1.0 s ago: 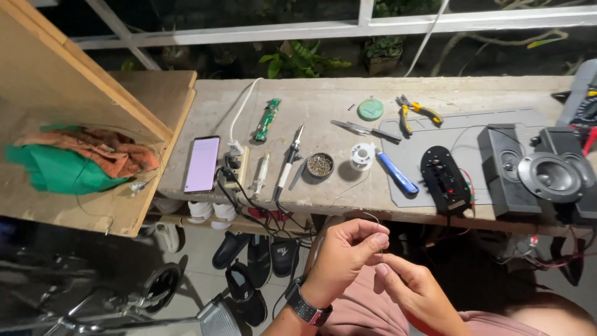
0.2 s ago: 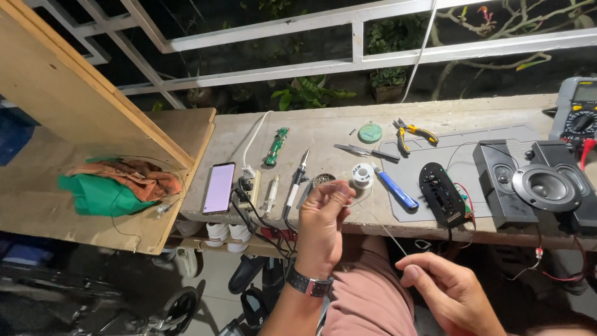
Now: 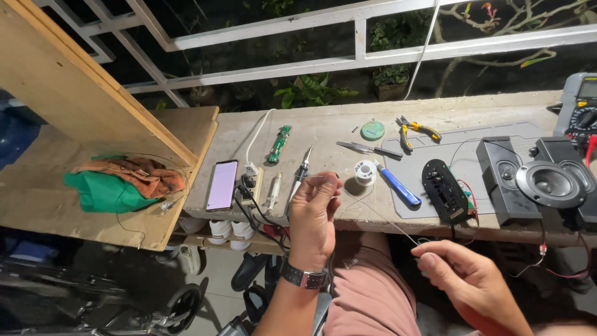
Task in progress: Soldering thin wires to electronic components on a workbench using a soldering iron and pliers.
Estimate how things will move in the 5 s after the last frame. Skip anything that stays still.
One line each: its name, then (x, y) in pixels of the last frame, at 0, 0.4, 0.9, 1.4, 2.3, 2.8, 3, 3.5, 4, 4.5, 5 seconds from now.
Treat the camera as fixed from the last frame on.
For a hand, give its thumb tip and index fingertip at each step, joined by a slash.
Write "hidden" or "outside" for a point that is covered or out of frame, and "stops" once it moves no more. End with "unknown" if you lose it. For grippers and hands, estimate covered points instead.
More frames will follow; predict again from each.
thin silver-white wire: (385, 220) (378, 229) (455, 231) (547, 247) (476, 284) (467, 282) (461, 286) (449, 293) (456, 284) stops
left hand: (334, 179)/(329, 177) (317, 172)/(312, 173) (287, 160)/(285, 166) (281, 160)/(277, 168) (354, 231)/(352, 235) (459, 266)/(462, 262) (411, 189)/(414, 185) (418, 176)/(418, 178) (421, 174)/(418, 180) stops
right hand: (426, 260)/(413, 256) (440, 279)/(421, 280) (548, 266)/(529, 270) outside (578, 305)/(575, 320) (470, 309)/(456, 305) (455, 312)/(445, 312) (439, 322)/(429, 322) (441, 309)/(432, 308) stops

